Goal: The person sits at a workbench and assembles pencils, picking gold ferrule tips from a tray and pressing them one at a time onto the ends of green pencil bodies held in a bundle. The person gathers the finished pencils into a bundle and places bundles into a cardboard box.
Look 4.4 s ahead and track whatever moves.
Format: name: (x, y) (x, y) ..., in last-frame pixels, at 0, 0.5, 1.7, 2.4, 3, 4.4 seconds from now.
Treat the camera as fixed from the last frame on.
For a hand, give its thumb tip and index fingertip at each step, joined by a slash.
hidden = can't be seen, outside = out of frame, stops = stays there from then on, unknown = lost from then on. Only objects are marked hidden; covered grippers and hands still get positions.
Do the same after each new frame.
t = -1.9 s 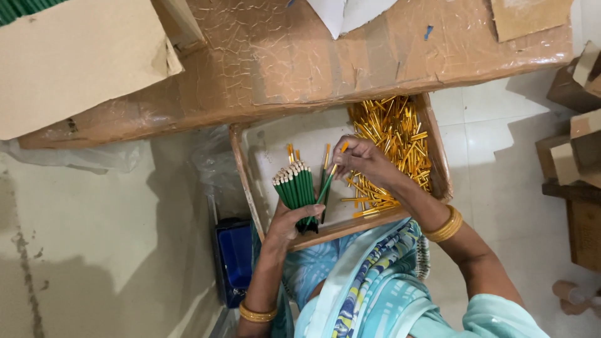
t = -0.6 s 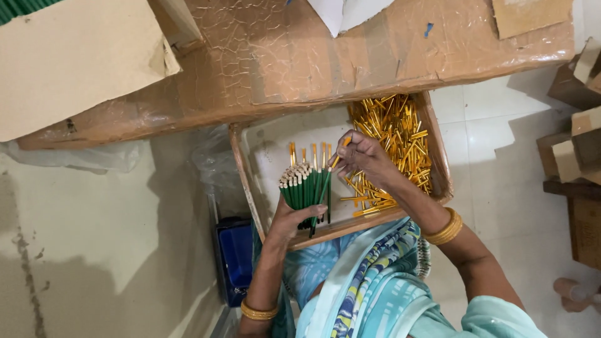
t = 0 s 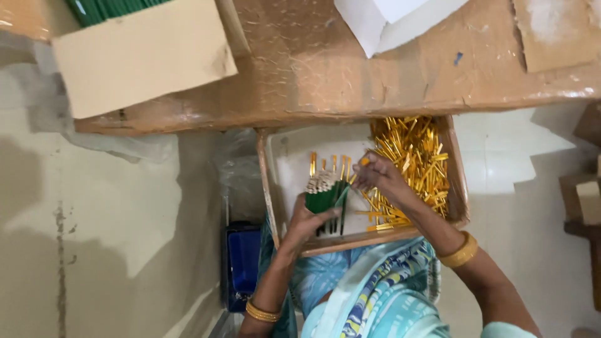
bundle of green handles: (321, 197) (305, 209) (320, 202) (309, 203) (313, 207) (306, 208)
green handle with gold tip: (344, 192) (352, 208) (352, 208) (352, 208) hidden hidden
gold ferrule tip: hidden hidden hidden (363, 156) (349, 173) hidden
left hand: (340, 215)/(337, 199) (324, 223)/(319, 219) (338, 215)/(333, 199) (329, 216)/(325, 205) (331, 220)/(327, 206) (324, 220)/(319, 205)
right hand: (358, 167)/(359, 173) (372, 161)/(370, 151) (354, 176)/(353, 181) (352, 164)/(353, 163) (344, 181)/(343, 184) (420, 174)/(424, 152)

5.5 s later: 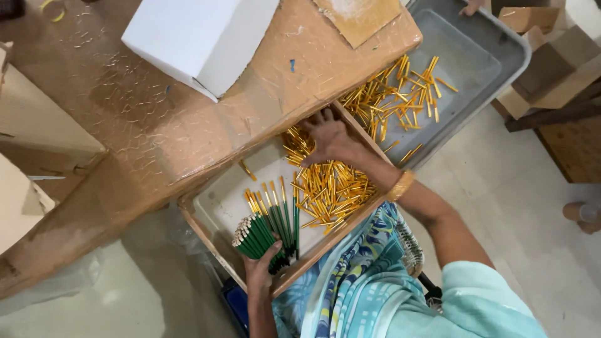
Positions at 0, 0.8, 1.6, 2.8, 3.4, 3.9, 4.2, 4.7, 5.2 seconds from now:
bundle of green handles: (255, 241) (257, 237) (265, 236) (285, 223) (284, 220) (257, 225) (246, 231) (245, 233) (243, 237)
handful of gold ferrule tips: (302, 139) (332, 145) (409, 88) hidden hidden hidden hidden hidden hidden
left hand: (279, 244)/(268, 234) (278, 242)/(266, 229) (284, 243)/(280, 236) (290, 242)/(278, 227) (293, 238)/(282, 223) (274, 234)/(267, 229) (269, 232)/(261, 222) (269, 237)/(266, 226) (267, 243)/(264, 231)
right hand: (304, 165)/(301, 117) (334, 155)/(330, 142) (406, 99)/(415, 72) (278, 172)/(261, 168) (269, 159)/(272, 157) (304, 149)/(304, 151) (282, 175)/(282, 173) (278, 175)/(278, 180) (282, 177)/(282, 182)

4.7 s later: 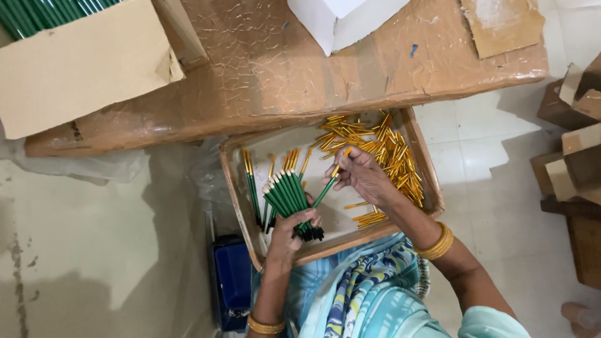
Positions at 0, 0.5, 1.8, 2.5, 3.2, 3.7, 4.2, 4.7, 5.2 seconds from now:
bundle of green handles: (289, 200) (289, 202) (284, 206) (283, 217) (291, 204) (285, 215) (285, 202) (294, 200) (293, 217)
green handle with gold tip: (324, 192) (324, 194) (318, 193) (302, 197) hidden hidden hidden hidden hidden
green handle with gold tip: hidden hidden hidden hidden hidden hidden (313, 189) (325, 194) (319, 196)
left hand: (312, 212)/(310, 201) (311, 216)/(309, 204) (307, 216)/(305, 207) (303, 226)/(297, 219) (313, 210)/(309, 203) (305, 224)/(297, 221) (305, 207)/(303, 200) (313, 212)/(313, 203) (310, 227)/(303, 222)
right hand: (344, 157)/(340, 162) (348, 160)/(344, 166) (337, 156)/(333, 161) (327, 140)/(323, 133) (332, 170)/(330, 172) (332, 150)/(331, 143) (331, 155)/(327, 159) (341, 166)/(341, 170) (327, 144)/(324, 135)

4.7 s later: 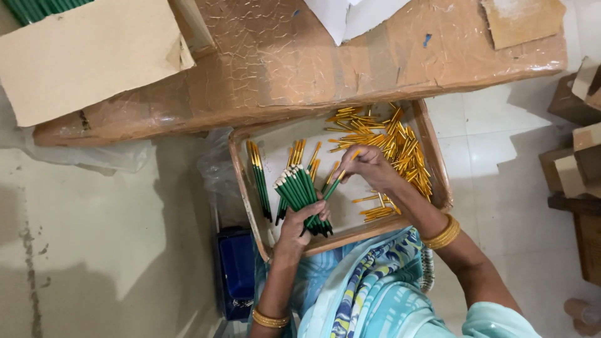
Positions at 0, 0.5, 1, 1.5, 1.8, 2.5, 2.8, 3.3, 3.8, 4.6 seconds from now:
bundle of green handles: (300, 193) (297, 211) (293, 199) (298, 198) (300, 210) (293, 202) (300, 201) (304, 210) (288, 198) (300, 212)
green handle with gold tip: hidden hidden hidden hidden hidden (315, 195) (331, 191) (333, 194) stops
left hand: (319, 206)/(319, 198) (315, 221)/(308, 216) (316, 207)/(312, 198) (321, 207)/(317, 201) (314, 214)/(299, 204) (316, 211)/(309, 202) (324, 209)/(319, 200) (319, 213)/(310, 201) (311, 205)/(307, 196) (314, 218)/(304, 206)
right hand: (349, 161)/(349, 165) (334, 137)/(332, 127) (340, 155)/(335, 159) (339, 171)/(337, 175) (352, 139)/(355, 140) (351, 135)/(355, 133) (354, 155)/(349, 160) (344, 149)/(340, 145) (340, 146)/(338, 148) (342, 133)/(341, 125)

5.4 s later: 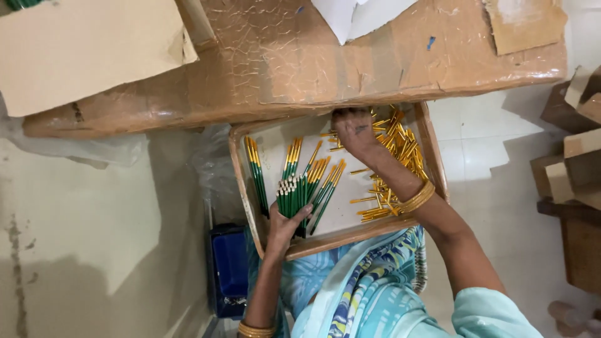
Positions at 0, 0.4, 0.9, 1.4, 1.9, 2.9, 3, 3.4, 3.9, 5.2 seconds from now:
bundle of green handles: (290, 198) (287, 198) (289, 194) (301, 195) (291, 214) (299, 212) (292, 214) (289, 201) (302, 196) (296, 204)
green handle with gold tip: hidden hidden (315, 185) (332, 186) (327, 199) hidden hidden hidden hidden hidden
green handle with gold tip: hidden hidden hidden hidden hidden hidden hidden (314, 194) (332, 189) hidden
left hand: (310, 207)/(308, 202) (305, 205)/(302, 197) (309, 204)/(304, 194) (323, 203)/(320, 195) (309, 221)/(306, 215) (313, 219)/(296, 205) (309, 222)/(302, 213) (310, 210)/(304, 198) (323, 203)/(320, 197) (316, 213)/(316, 204)
right hand: (340, 128)/(340, 123) (345, 125)/(339, 117) (337, 142)/(340, 138) (343, 168)/(340, 170) (343, 165)/(338, 156) (340, 161)/(343, 151) (346, 159)/(348, 153) (350, 156)/(347, 143) (347, 164)/(348, 162) (339, 173)/(336, 176)

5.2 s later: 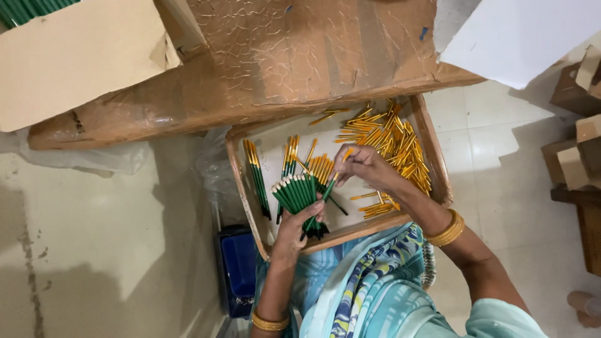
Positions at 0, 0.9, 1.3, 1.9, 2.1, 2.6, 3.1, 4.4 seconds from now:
bundle of green handles: (299, 197) (280, 202) (287, 197) (305, 202) (288, 204) (290, 193) (309, 203) (299, 198)
green handle with gold tip: hidden hidden hidden hidden hidden (319, 178) (330, 179) (332, 204)
left hand: (319, 205)/(319, 197) (304, 209)/(298, 200) (307, 202)/(307, 195) (312, 205)/(305, 192) (305, 208)/(298, 205) (309, 196)/(308, 189) (322, 199)/(316, 196) (319, 200)/(314, 196)
right hand: (340, 164)/(338, 167) (339, 136)/(341, 137) (335, 154)/(332, 154) (326, 159)/(327, 167) (343, 124)/(347, 128) (337, 144)/(334, 146) (335, 161)/(339, 165) (335, 167)/(334, 171)

